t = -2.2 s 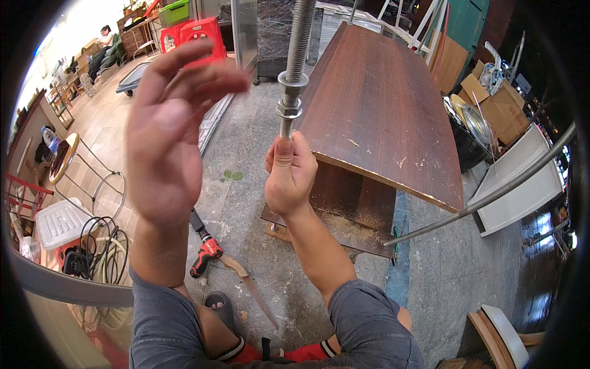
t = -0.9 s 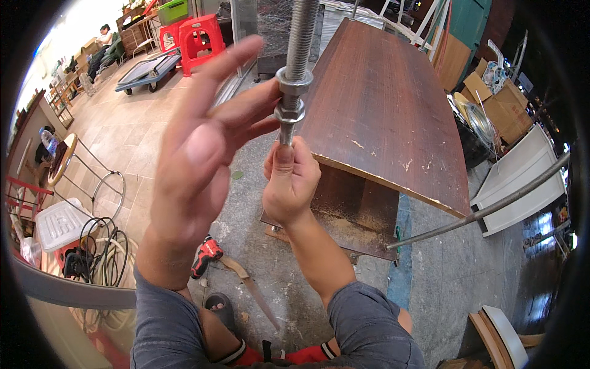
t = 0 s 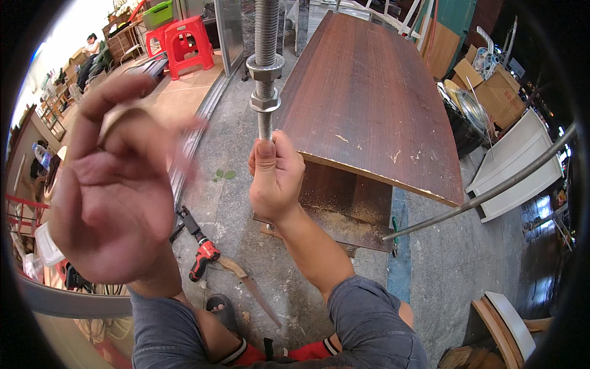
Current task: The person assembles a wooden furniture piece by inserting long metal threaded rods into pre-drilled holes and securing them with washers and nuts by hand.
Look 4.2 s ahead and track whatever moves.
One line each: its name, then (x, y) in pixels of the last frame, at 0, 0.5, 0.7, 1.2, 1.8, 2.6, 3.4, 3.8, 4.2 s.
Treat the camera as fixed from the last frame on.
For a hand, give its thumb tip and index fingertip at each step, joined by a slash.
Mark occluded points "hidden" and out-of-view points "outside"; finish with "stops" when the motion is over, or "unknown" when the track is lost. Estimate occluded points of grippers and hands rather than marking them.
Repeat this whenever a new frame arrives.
long threaded metal rod: (265, 111) (273, 111) (273, 112) (276, 111) (276, 113) (277, 111) (243, 115) (232, 113) (229, 109)
silver flange nut: (265, 66) (266, 69) (268, 68) (271, 66) (268, 67) (260, 62) (257, 55) (250, 49) (250, 44)
silver flange nut: (265, 101) (264, 105) (267, 102) (268, 101) (265, 102) (258, 101) (267, 93) (262, 89) (261, 86)
left hand: (70, 190)/(149, 44) (144, 128)/(209, 29) (85, 157)/(158, 48) (151, 112)/(212, 37) (119, 156)/(186, 24) (143, 127)/(203, 22) (142, 163)/(201, 40) (135, 202)/(173, 32) (138, 197)/(179, 29)
right hand: (259, 142)/(256, 157) (266, 144)/(259, 161) (269, 145)/(263, 161) (266, 143)/(260, 159) (267, 144)/(262, 160) (268, 144)/(263, 159) (252, 143)/(257, 158) (242, 142)/(252, 158) (242, 139)/(248, 155)

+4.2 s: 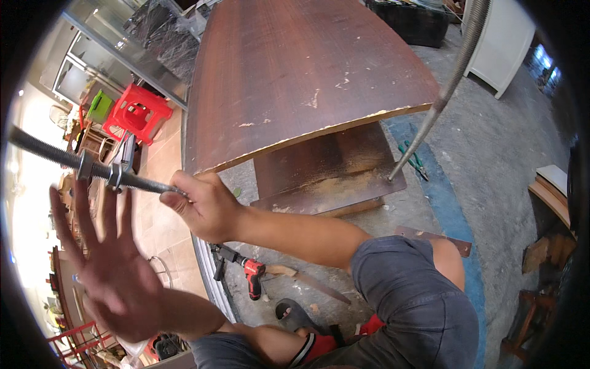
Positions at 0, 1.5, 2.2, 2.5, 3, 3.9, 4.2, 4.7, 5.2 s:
long threaded metal rod: (140, 184) (135, 188) (137, 188) (140, 187) (138, 184) (150, 172) (148, 169) (161, 163) (166, 136)
silver flange nut: (86, 167) (75, 169) (75, 168) (76, 169) (73, 163) (87, 152) (87, 153) (95, 145) (88, 166)
silver flange nut: (116, 176) (103, 178) (104, 178) (108, 179) (102, 174) (117, 165) (114, 167) (116, 163) (91, 179)
left hand: (80, 302)/(62, 190) (64, 291)/(60, 210) (60, 289)/(38, 227) (73, 262)/(70, 191) (70, 261)/(66, 196) (114, 229)/(108, 155) (116, 231)/(107, 160) (114, 211)/(110, 160) (54, 192)/(118, 106)
right hand: (162, 197)/(182, 200) (161, 202)/(179, 199) (160, 201)/(181, 199) (162, 201)/(184, 201) (160, 200)/(180, 200) (169, 193)/(185, 193) (168, 193)/(177, 191) (172, 187)/(181, 189) (175, 190)/(181, 191)

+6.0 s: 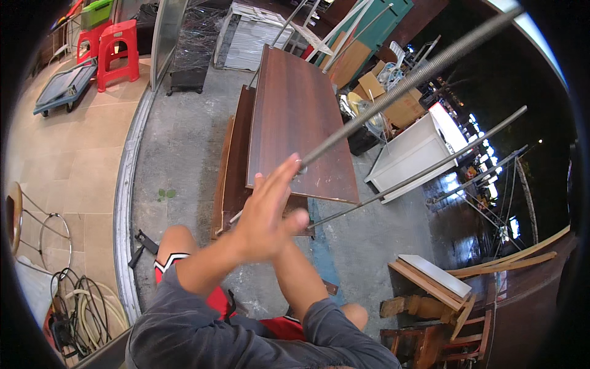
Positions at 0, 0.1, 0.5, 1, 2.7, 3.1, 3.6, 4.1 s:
long threaded metal rod: (318, 152) (310, 152) (321, 149) (325, 149) (286, 175) (292, 173) (302, 164) (272, 178)
silver flange nut: (301, 167) (288, 163) (289, 157) (299, 159) hidden hidden (315, 147) hidden
silver flange nut: (278, 171) (277, 171) (277, 165) hidden hidden hidden (299, 158) hidden
left hand: (298, 216)/(288, 166) (280, 251)/(277, 194) (296, 226)/(288, 164) (319, 221)/(311, 170) (328, 231)/(311, 171) (329, 220)/(310, 165) (349, 265)/(345, 206) (335, 213)/(317, 151)

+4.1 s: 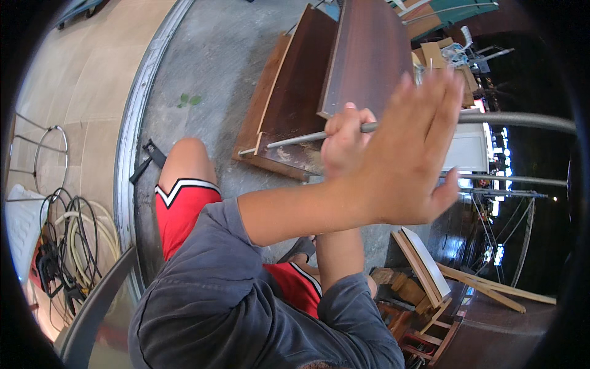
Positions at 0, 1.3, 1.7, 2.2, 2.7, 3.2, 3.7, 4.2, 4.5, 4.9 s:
long threaded metal rod: (371, 127) (426, 122) (452, 117) (422, 112) (427, 107) (443, 99) (391, 75) (408, 124) (388, 120) (356, 131)
silver flange nut: hidden (464, 127) (470, 128) (465, 120) (483, 123) (478, 125) (484, 122) (441, 129) (413, 126) (389, 130)
silver flange nut: hidden (437, 130) (437, 127) (437, 123) (456, 128) (467, 131) (477, 134) hidden hidden hidden
left hand: (446, 209)/(470, 140) (425, 272)/(476, 225) (432, 259)/(472, 200) (434, 256)/(465, 198) (435, 261)/(488, 204) (436, 239)/(477, 197) (445, 214)/(467, 147) (445, 139)/(419, 105) (419, 148)/(393, 110) (418, 154)/(398, 107)
right hand: (356, 111)/(361, 137) (349, 113)/(350, 137) (355, 114)/(353, 139) (354, 113)/(352, 136) (358, 107)/(351, 133) (345, 110)/(345, 134) (338, 101)/(329, 124) (358, 136)/(340, 138) (351, 123)/(344, 116) (334, 132)/(319, 135)

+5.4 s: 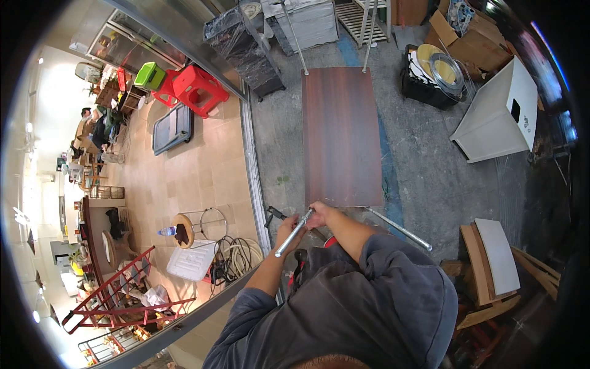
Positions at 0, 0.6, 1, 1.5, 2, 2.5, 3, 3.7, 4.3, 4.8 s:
long threaded metal rod: (299, 226) (299, 220) (299, 214) (303, 214) (302, 214) (300, 214) (300, 214) (301, 213) (307, 213) (300, 223)
left hand: (305, 226)/(299, 217) (302, 226)/(295, 220) (292, 226)/(293, 237) (290, 231)/(291, 242) (291, 228)/(292, 240) (288, 223)/(289, 236) (288, 223)/(290, 235) (289, 218)/(291, 231) (290, 222)/(293, 233) (306, 211)/(308, 218)
right hand: (312, 205)/(308, 210) (325, 194)/(321, 203) (327, 192)/(319, 201) (327, 183)/(318, 184) (316, 192)/(306, 195) (307, 190)/(299, 195) (303, 181)/(296, 188) (307, 183)/(305, 187) (303, 190)/(298, 195) (307, 179)/(298, 187)

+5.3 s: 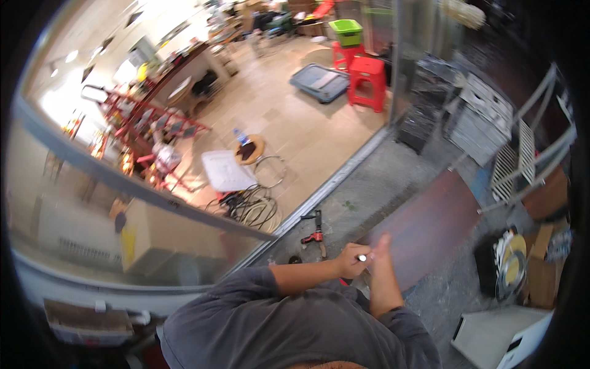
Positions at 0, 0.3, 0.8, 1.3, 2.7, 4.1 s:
long threaded metal rod: (361, 258) (349, 250) (352, 249) (364, 251) (351, 255) (349, 248)
left hand: (371, 256)/(364, 261) (362, 248)/(356, 255) (361, 246)/(354, 253) (356, 248)/(344, 256) (349, 262)/(362, 242) (329, 292)/(344, 281)
right hand: (384, 228)/(375, 229) (373, 223)/(359, 222) (382, 219)/(371, 217) (387, 219)/(374, 215) (404, 238)/(390, 221) (403, 260)/(384, 276)

